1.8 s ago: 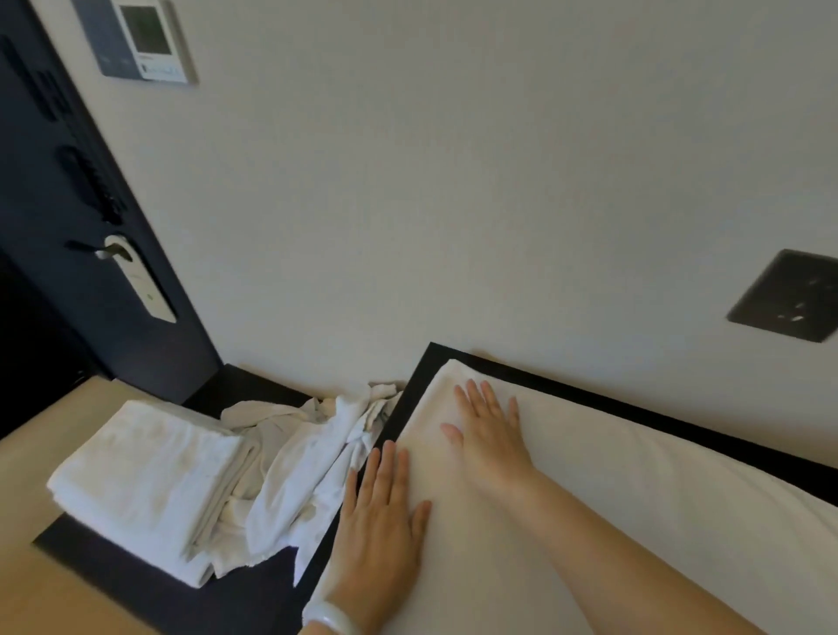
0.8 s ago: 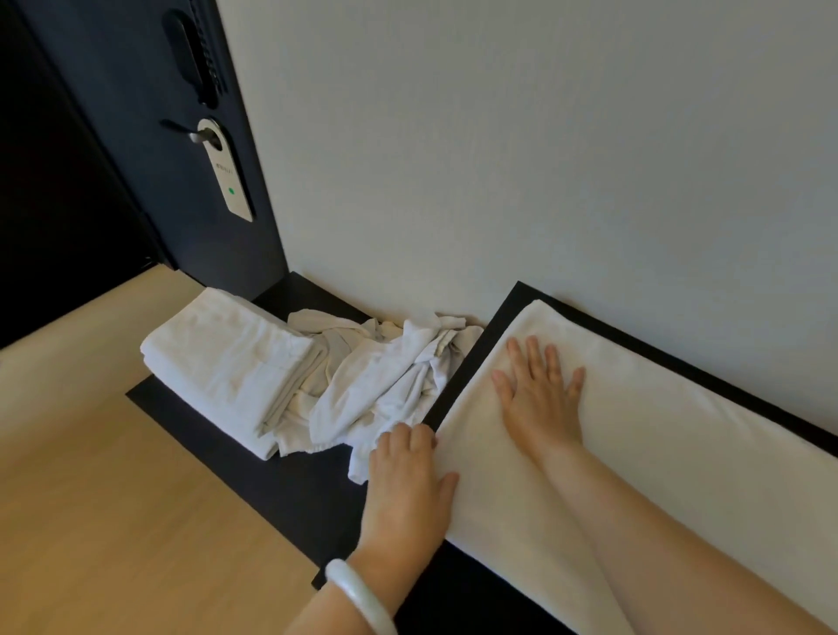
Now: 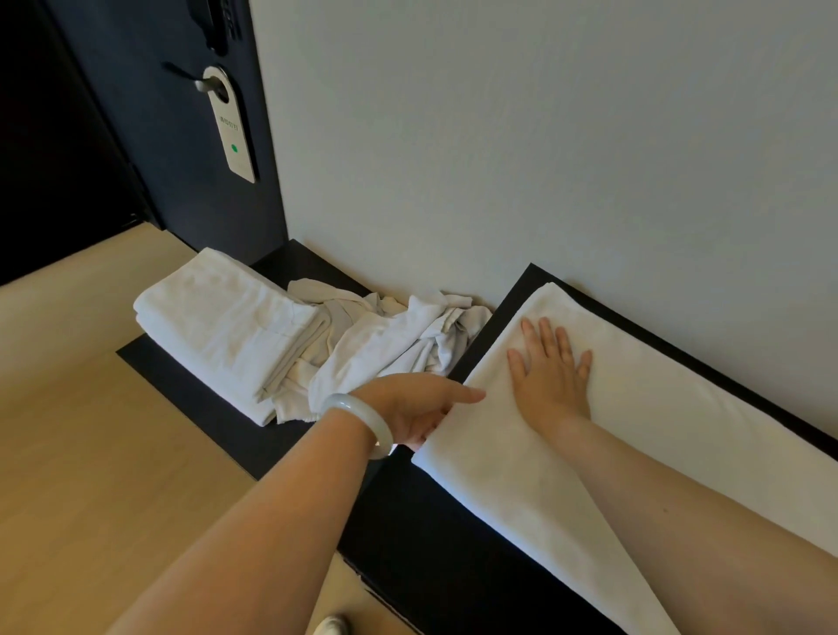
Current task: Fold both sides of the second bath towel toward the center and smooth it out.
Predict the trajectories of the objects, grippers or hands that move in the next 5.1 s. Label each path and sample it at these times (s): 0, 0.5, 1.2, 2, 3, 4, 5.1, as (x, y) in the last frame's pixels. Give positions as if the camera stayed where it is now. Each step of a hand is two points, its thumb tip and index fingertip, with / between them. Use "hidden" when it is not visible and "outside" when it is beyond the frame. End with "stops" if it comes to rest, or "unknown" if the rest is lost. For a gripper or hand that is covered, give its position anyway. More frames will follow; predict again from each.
white bath towel: (642, 465) (649, 472) (655, 506) (655, 506) (655, 506) (619, 479) (626, 489)
left hand: (486, 400)/(481, 416) (513, 398)/(513, 434) (507, 413)/(512, 367) (610, 500)/(619, 438) (753, 564)/(700, 520) (813, 604)/(817, 512) (765, 584)/(752, 605)
right hand: (517, 350)/(529, 319) (517, 350)/(530, 319) (516, 353)/(526, 319) (623, 536)/(654, 490) outside outside outside

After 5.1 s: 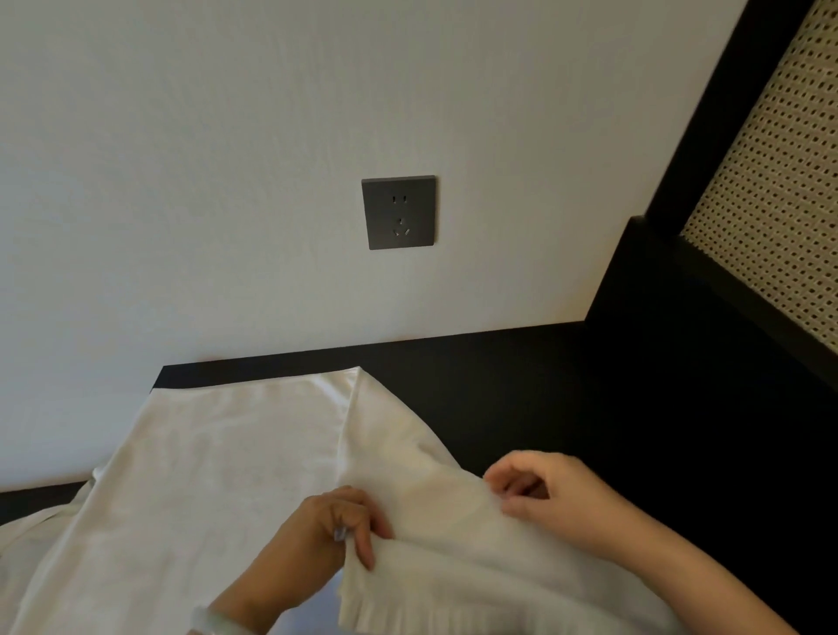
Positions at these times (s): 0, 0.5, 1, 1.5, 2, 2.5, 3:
white bath towel: (314, 517) (319, 499) (451, 434) (435, 434) (394, 452) (370, 480) (387, 493)
left hand: (377, 535)/(373, 565) (429, 382)/(436, 394) (529, 313)/(530, 312) (480, 385)/(494, 367) (343, 406)/(331, 411) (306, 419)/(292, 399) (409, 473)/(411, 446)
right hand: (497, 510)/(477, 488) (462, 477)/(465, 374) (598, 360)/(594, 353) (592, 355)/(589, 328) (581, 365)/(564, 341) (524, 381)/(534, 346) (643, 502)/(591, 519)

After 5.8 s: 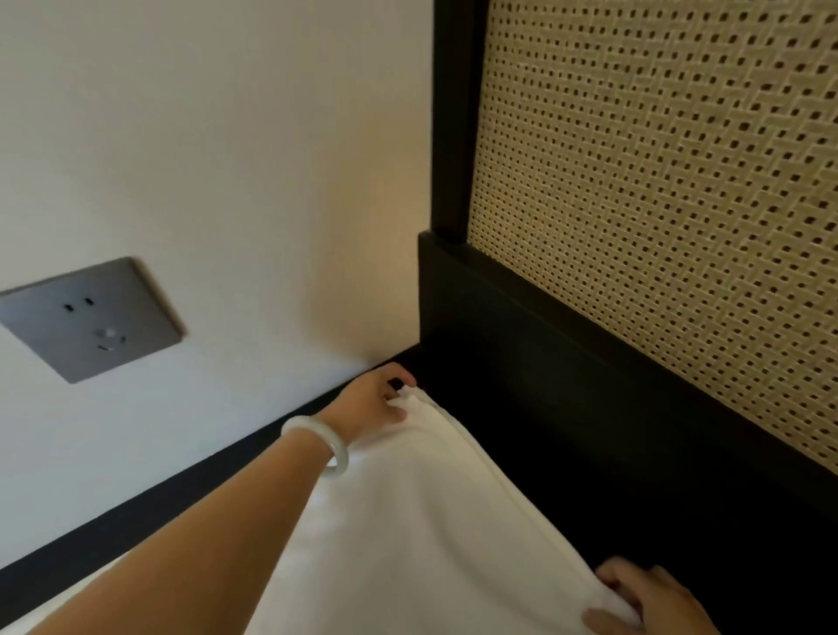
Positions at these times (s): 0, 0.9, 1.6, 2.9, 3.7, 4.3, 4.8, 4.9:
white bath towel: (380, 556) (377, 582) (375, 564) (366, 566) (365, 564) (368, 562) (306, 601) (306, 601)
left hand: (402, 413)/(415, 389) (408, 416)/(404, 413) (412, 372)/(399, 372) (427, 420)/(412, 390) (428, 415)/(421, 387) (422, 399)/(426, 378) (469, 463)/(460, 410) (455, 458)/(438, 407)
right hand: (536, 583)/(555, 541) (576, 584)/(592, 590) outside/(620, 604) (630, 628)/(638, 618) (634, 629)/(641, 614) (629, 617)/(634, 599) (532, 621)/(543, 537) (541, 617)/(563, 532)

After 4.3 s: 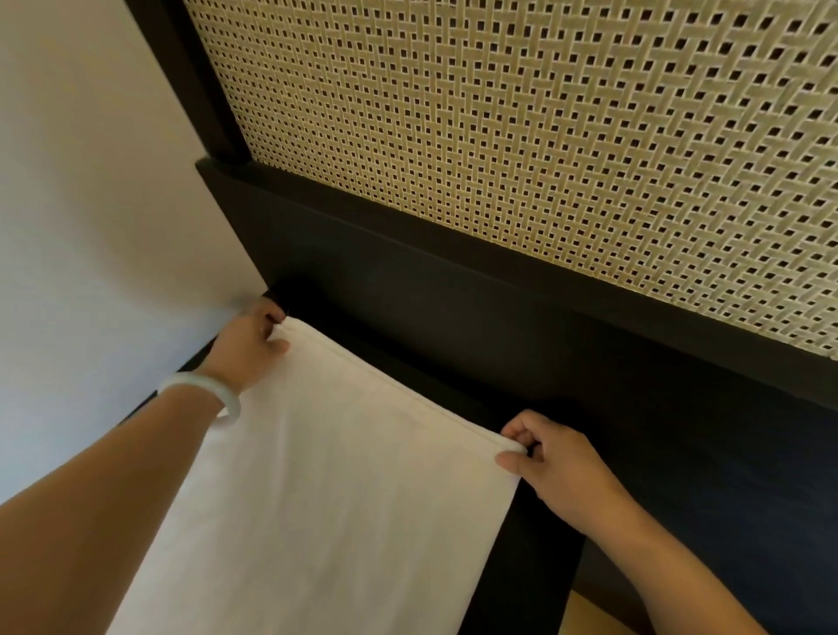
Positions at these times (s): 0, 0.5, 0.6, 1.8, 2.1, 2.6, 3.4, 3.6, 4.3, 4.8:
white bath towel: (308, 511) (254, 570) (254, 570) (254, 570) (254, 570) (205, 633) (198, 630) (194, 634) (182, 634) outside
left hand: (283, 342)/(281, 321) (336, 384)/(318, 339) (322, 385)/(296, 344) (171, 495)/(150, 458) (168, 495)/(142, 463) (111, 515)/(78, 517) (108, 530)/(69, 532) (109, 535)/(66, 540) (45, 506)/(43, 538) (180, 493)/(156, 444)
right hand: (495, 452)/(496, 437) (412, 490)/(412, 420) (417, 484)/(427, 408) (250, 402)/(230, 358) (234, 431)/(209, 388) (167, 445)/(143, 441) (171, 449)/(166, 440) (179, 454)/(172, 443) (160, 424)/(187, 417) (265, 373)/(249, 332)

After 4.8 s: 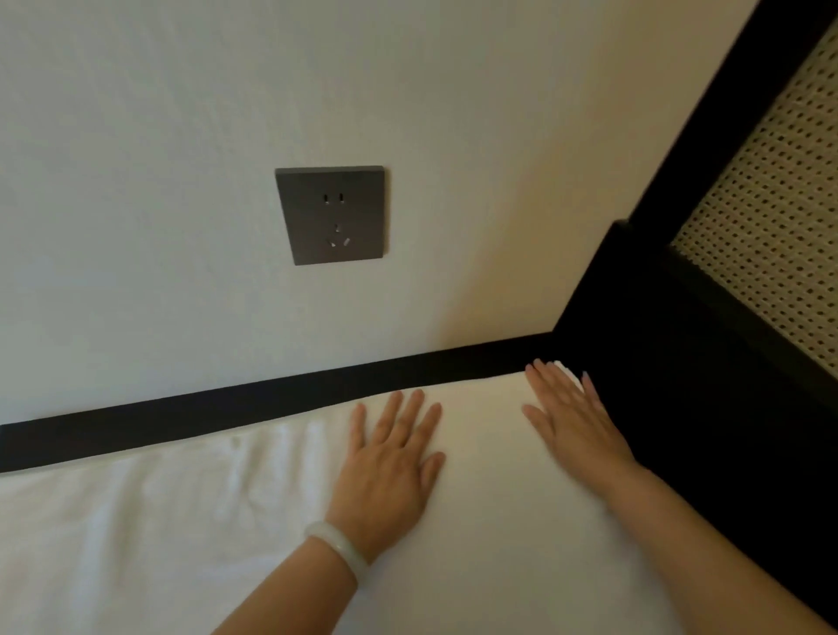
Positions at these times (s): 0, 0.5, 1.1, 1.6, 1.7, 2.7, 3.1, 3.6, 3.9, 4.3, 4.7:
white bath towel: (334, 524) (334, 524) (334, 524) (278, 578) (274, 569) outside outside outside outside outside outside
left hand: (437, 452)/(436, 398) (442, 455)/(435, 403) (511, 632)/(487, 543) outside/(467, 612) outside/(421, 589) outside outside outside outside outside/(317, 576) (307, 562)/(279, 487)
right hand: (526, 403)/(531, 361) (503, 444)/(516, 389) (657, 586)/(669, 520) (675, 605)/(698, 562) (666, 593)/(693, 574) (288, 614)/(309, 561) (306, 513)/(325, 473) (344, 575)/(368, 492) (387, 614)/(412, 510) outside/(456, 583) (355, 493)/(359, 430)

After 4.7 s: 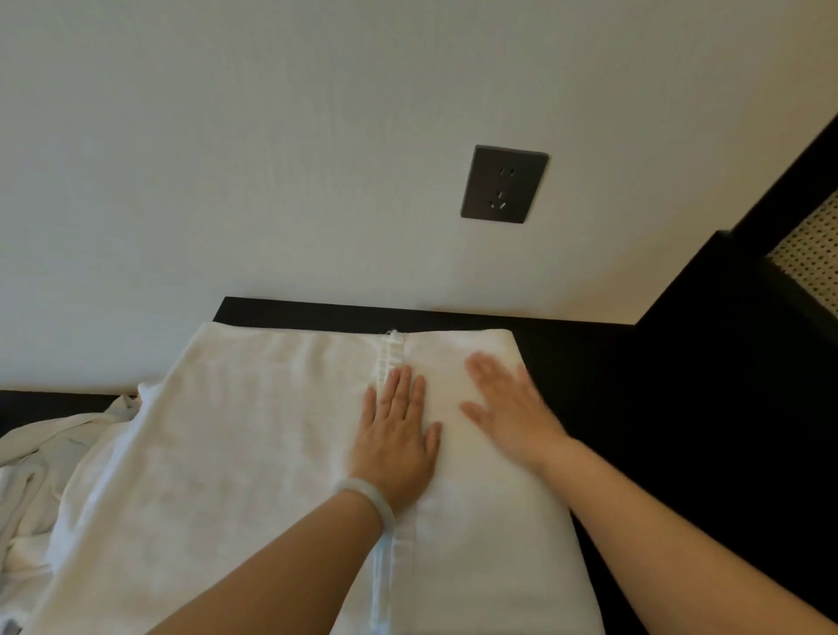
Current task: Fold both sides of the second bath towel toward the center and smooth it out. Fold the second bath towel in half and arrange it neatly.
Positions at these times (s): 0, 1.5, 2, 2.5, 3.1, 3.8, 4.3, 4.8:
white bath towel: (334, 482) (334, 482) (340, 489) (444, 480) (389, 483) (355, 519) (364, 510) (369, 510)
left hand: (437, 420)/(418, 372) (228, 498)/(226, 437) (145, 481)/(123, 487) (522, 433)/(502, 370) (429, 534)/(403, 457) (272, 416)/(272, 387) (284, 382)/(285, 372) (275, 374)/(259, 388)
right hand: (466, 395)/(472, 354) (350, 464)/(381, 407) (357, 463)/(379, 411) (554, 423)/(535, 416) (453, 423)/(431, 398) (484, 445)/(497, 444) (529, 448)/(530, 442) (522, 439)/(527, 445)

